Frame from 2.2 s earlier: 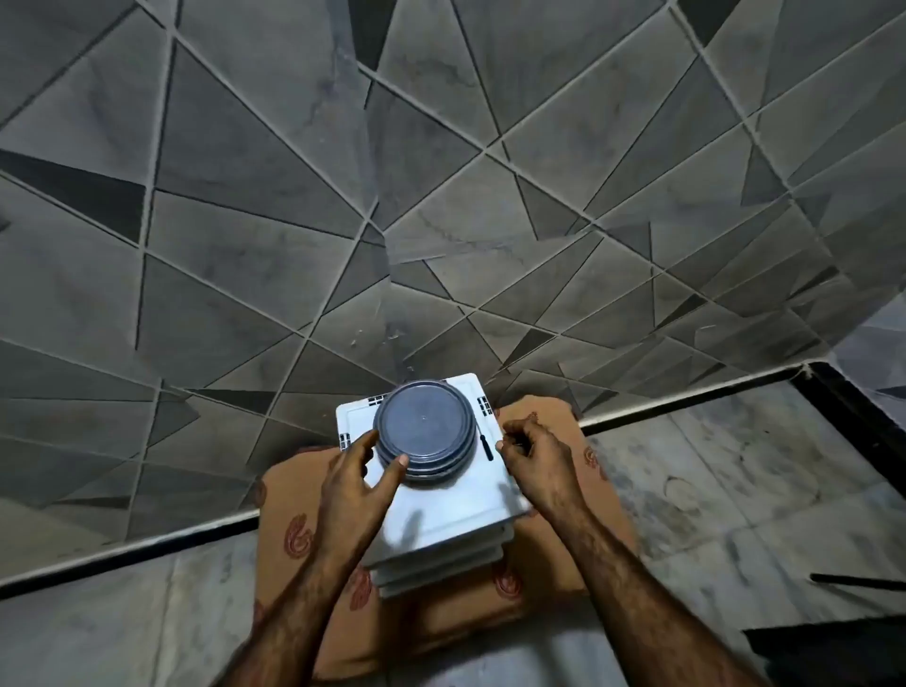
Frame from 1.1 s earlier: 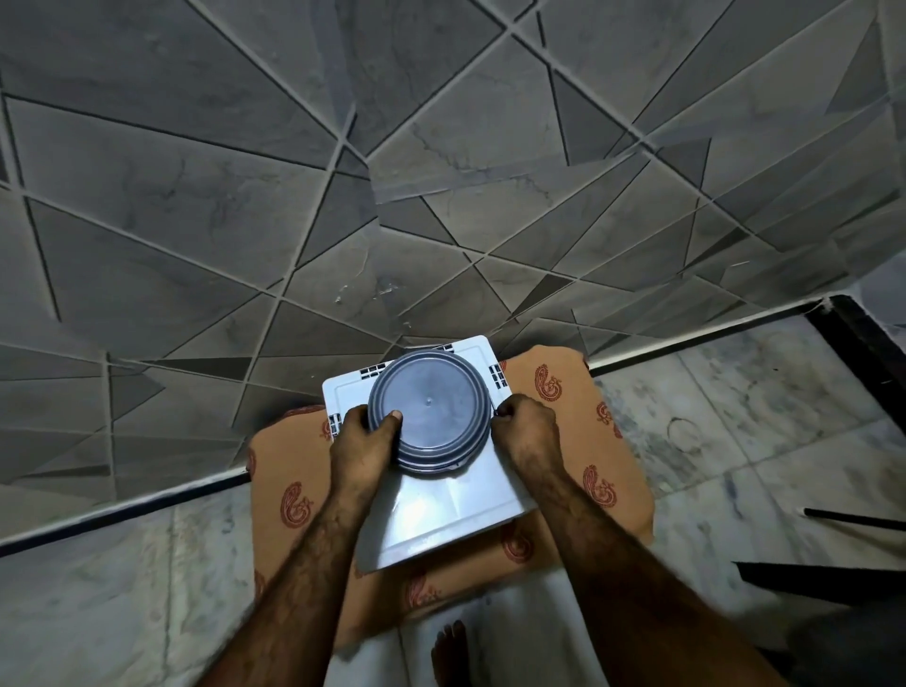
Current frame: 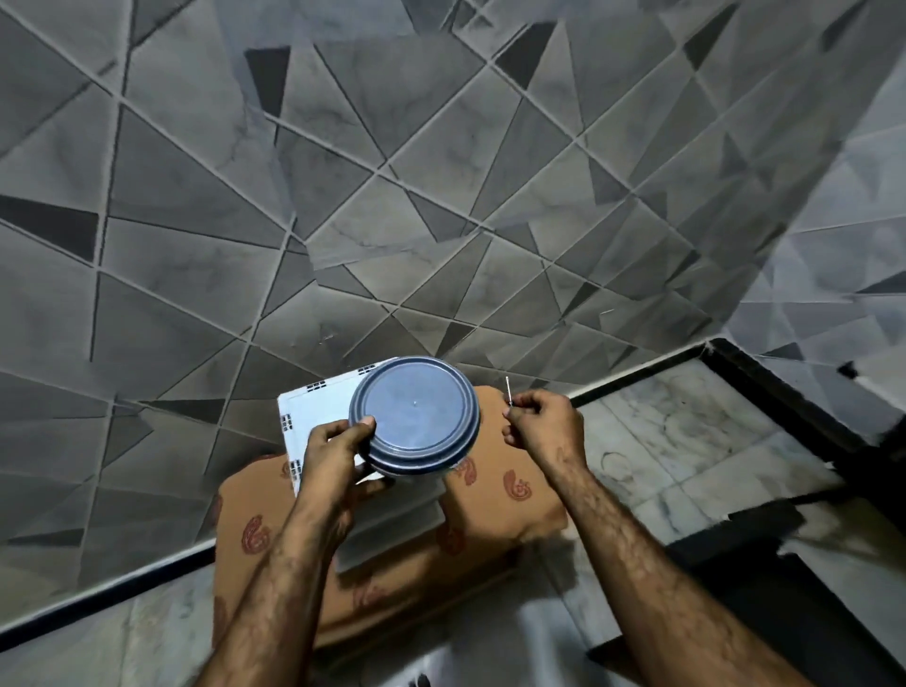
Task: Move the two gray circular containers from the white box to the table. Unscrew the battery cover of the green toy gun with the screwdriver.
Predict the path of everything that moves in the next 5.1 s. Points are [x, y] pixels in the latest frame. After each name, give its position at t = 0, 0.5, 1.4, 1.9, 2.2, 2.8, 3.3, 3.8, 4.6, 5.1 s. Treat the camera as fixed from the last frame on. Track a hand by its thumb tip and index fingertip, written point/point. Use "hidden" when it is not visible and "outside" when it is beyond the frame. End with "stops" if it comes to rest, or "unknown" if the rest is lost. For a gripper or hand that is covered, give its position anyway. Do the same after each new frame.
small gray round container: [415, 414] [590, 490] hidden hidden hidden outside outside outside outside outside
small black-handled screwdriver: [511, 402] [798, 525] hidden hidden hidden hidden hidden outside outside outside
left hand: [376, 420]/[365, 426] [537, 494]/[511, 482] unknown
right hand: [510, 412]/[508, 407] [782, 535]/[787, 532] unknown

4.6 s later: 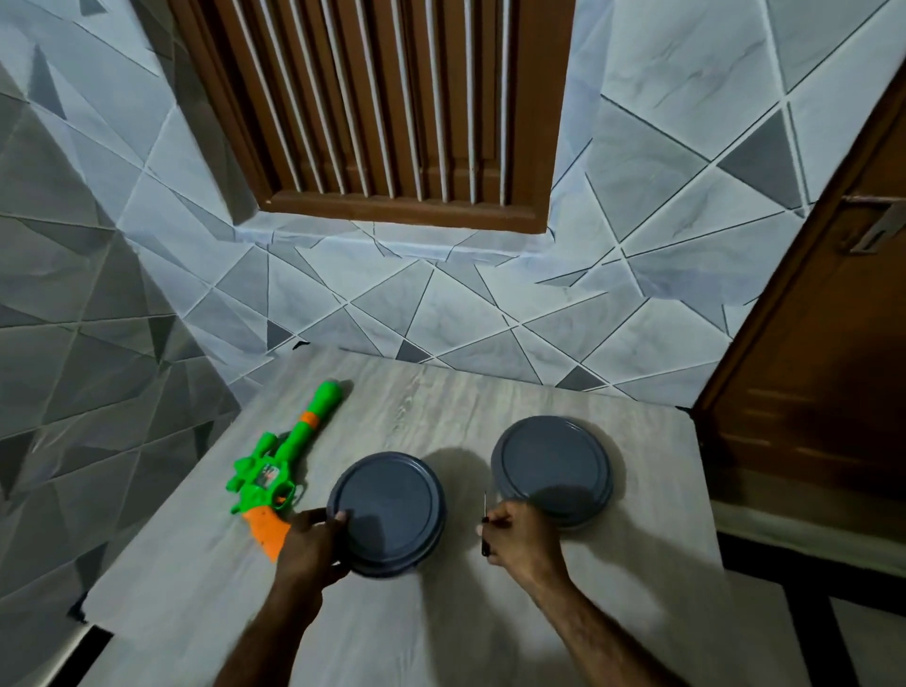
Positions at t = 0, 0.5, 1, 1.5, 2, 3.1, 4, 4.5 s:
small gray round container: [386, 511] [378, 504] [389, 510] [398, 508] [397, 507] [363, 528] [345, 565] [345, 565]
small black-handled screwdriver: [484, 525] [463, 534] [464, 556] [466, 555] [465, 554] hidden [453, 572] [454, 563]
left hand: [346, 511]/[342, 515] [342, 505]/[337, 507] [352, 512]/[348, 511] [364, 504]/[356, 505] [362, 503]/[348, 492] [356, 531]/[364, 505] [362, 605]/[369, 591] [407, 611]/[413, 582]
right hand: [482, 528]/[488, 542] [459, 538]/[460, 543] [452, 555]/[459, 560] [454, 553]/[464, 559] [463, 540]/[472, 546] [397, 541]/[400, 527] [458, 568]/[469, 568] [457, 573]/[468, 570]

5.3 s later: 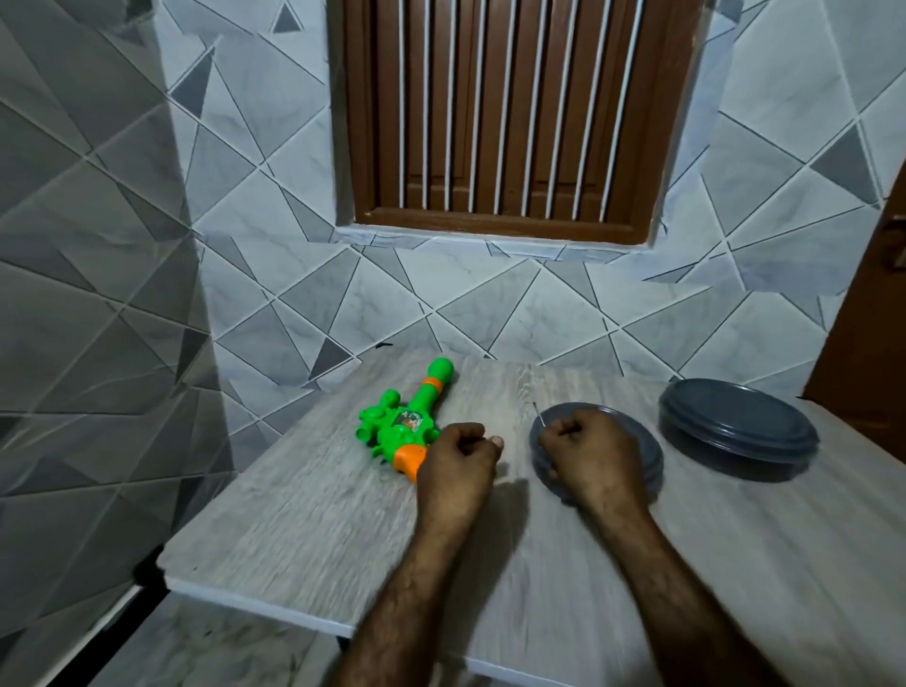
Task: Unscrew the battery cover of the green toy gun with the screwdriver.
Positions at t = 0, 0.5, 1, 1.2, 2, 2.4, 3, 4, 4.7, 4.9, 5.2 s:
small black-handled screwdriver: [542, 421] [455, 438] [454, 451] [455, 452] [489, 404] [494, 404] [482, 408] [482, 402] [478, 410] [479, 409] [485, 406]
green and orange toy gun: [409, 422] [410, 425] [413, 421] [419, 415] [431, 343] [439, 338] [435, 346] [431, 363] [428, 373] [431, 374] [438, 370]
left hand: [509, 439]/[492, 436] [417, 441]/[400, 456] [422, 425]/[412, 432] [435, 432]/[420, 437] [442, 384]/[440, 376] [454, 378]/[449, 368] [453, 386]/[444, 376] [450, 398]/[442, 395] [448, 407]/[441, 406] [451, 407]/[443, 405] [461, 406]/[455, 401]
right hand: [552, 433]/[552, 452] [469, 445]/[468, 451] [471, 447]/[468, 452] [472, 452]/[467, 455] [504, 406]/[488, 397] [494, 401]/[483, 387] [481, 391]/[495, 391] [479, 384]/[494, 372] [482, 389]/[480, 378] [485, 390]/[473, 376] [478, 393]/[494, 385]

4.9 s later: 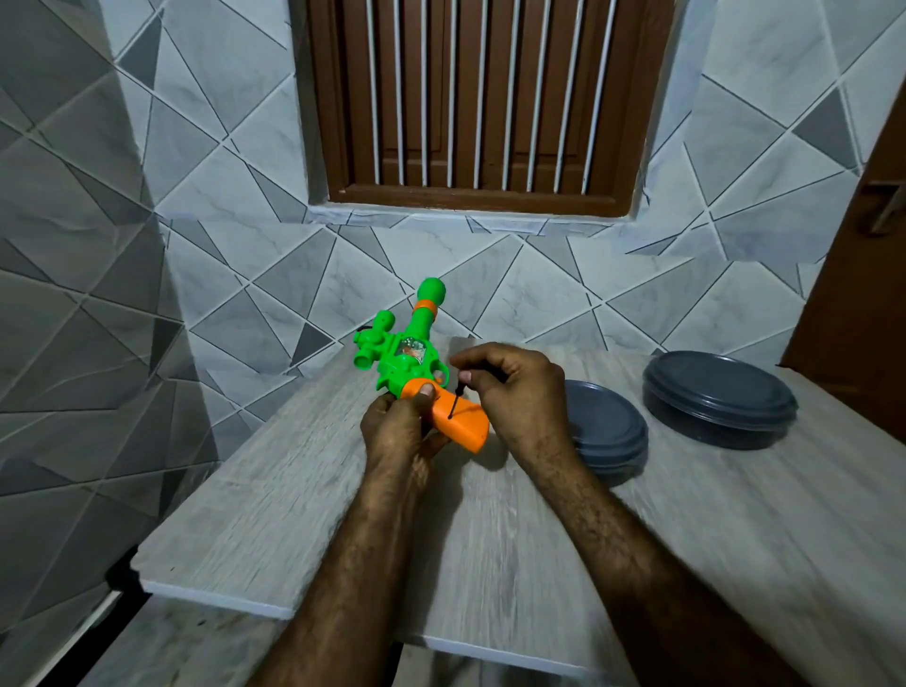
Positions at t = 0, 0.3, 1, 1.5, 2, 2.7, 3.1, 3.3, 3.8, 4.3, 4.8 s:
small black-handled screwdriver: [460, 391] [466, 388] [466, 396] [459, 397] [461, 401] [462, 398] [456, 400] stops
green and orange toy gun: [412, 357] [420, 353] [416, 359] [409, 365] [409, 367] [411, 368] [407, 370] [409, 371] [402, 371] [406, 374] [409, 376]
left hand: [432, 390]/[425, 388] [443, 388]/[437, 384] [438, 396]/[431, 391] [433, 399]/[424, 395] [433, 402]/[424, 398] [435, 402]/[428, 400] [431, 405]/[424, 403] [433, 407]/[426, 402] [427, 407]/[421, 400] [432, 409]/[424, 403] [434, 411]/[426, 409]
right hand: [466, 371]/[453, 358] [459, 375]/[475, 367] [471, 379]/[461, 360] [460, 377]/[459, 360] [462, 380]/[460, 367] [455, 379]/[456, 360] [447, 384]/[450, 361] [466, 387]/[449, 369] [448, 392]/[443, 370] [451, 391]/[451, 371] [462, 389]/[449, 374]

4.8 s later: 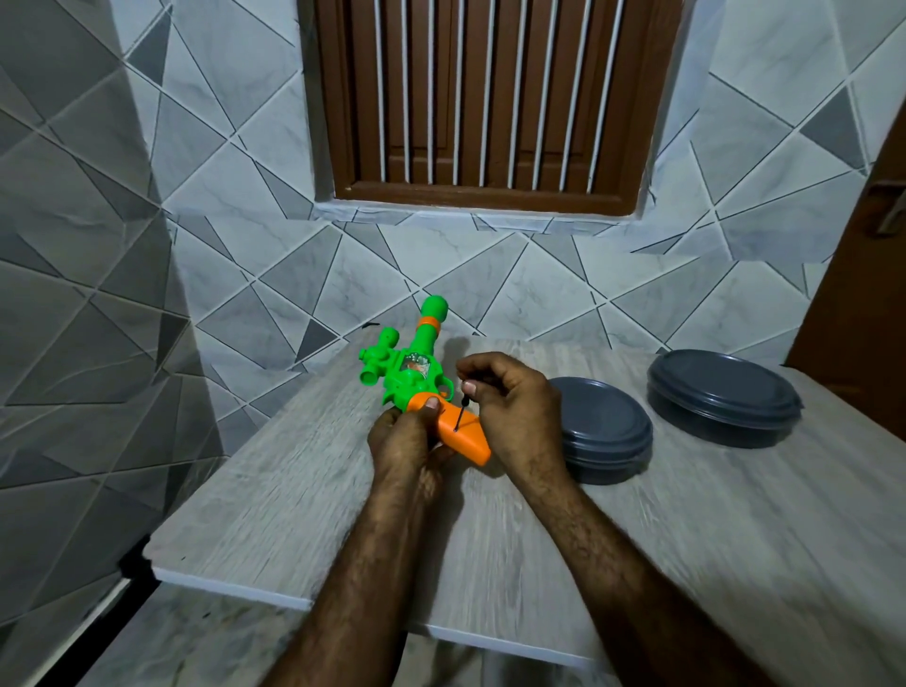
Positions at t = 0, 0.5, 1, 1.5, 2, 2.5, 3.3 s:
small black-handled screwdriver: [464, 402] [464, 403] [464, 404] [467, 402] [475, 391] [493, 444] [495, 453]
green and orange toy gun: [416, 371] [414, 373] [416, 372] [414, 371] [408, 376] [403, 381] [398, 384]
left hand: [441, 407]/[434, 404] [441, 406]/[435, 400] [441, 408]/[435, 401] [440, 405]/[432, 400] [432, 408]/[426, 404] [427, 409]/[420, 404] [422, 406]/[422, 403]
right hand: [469, 384]/[457, 369] [463, 382]/[459, 365] [460, 383]/[457, 369] [476, 393]/[460, 365] [466, 384]/[472, 355] [501, 449]/[498, 439] [500, 460]/[498, 445]

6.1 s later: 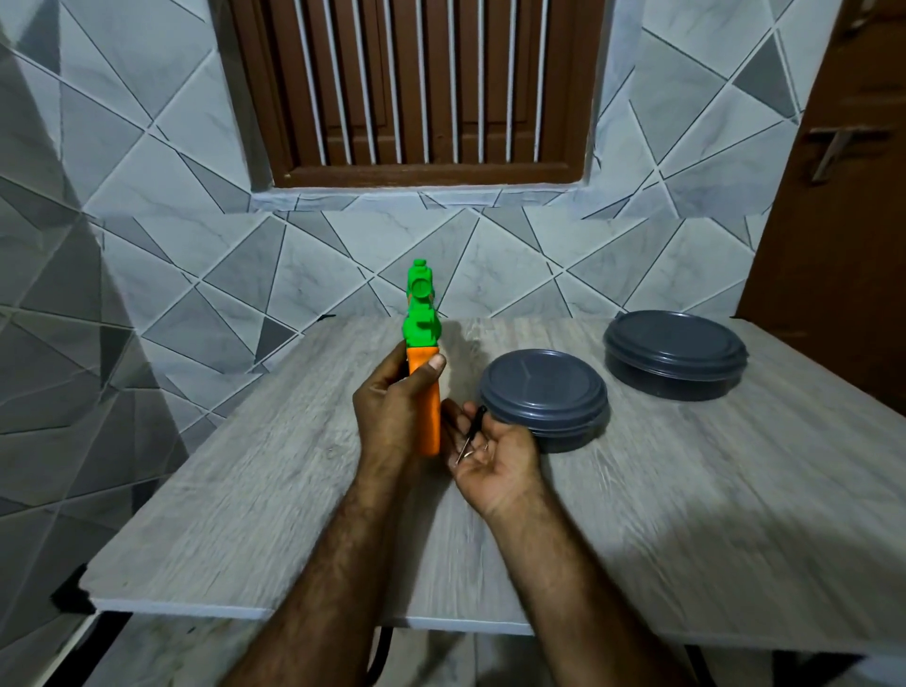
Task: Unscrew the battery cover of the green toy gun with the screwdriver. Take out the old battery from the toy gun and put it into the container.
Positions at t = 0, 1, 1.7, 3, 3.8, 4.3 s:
small black-handled screwdriver: [471, 432] [506, 452] [503, 492] [531, 461] [543, 475] [543, 475]
green and orange toy gun: [422, 337] [373, 372] [374, 379] [380, 388] [369, 394] [367, 392]
left hand: [443, 360]/[432, 339] [386, 387]/[388, 381] [382, 397]/[384, 392] [396, 408]/[394, 408] [401, 411]/[390, 415] [408, 417]/[394, 422]
right hand: [475, 421]/[459, 410] [508, 456]/[508, 450] [495, 495]/[486, 485] [525, 463]/[528, 458] [421, 471]/[429, 420] [394, 480]/[413, 428]

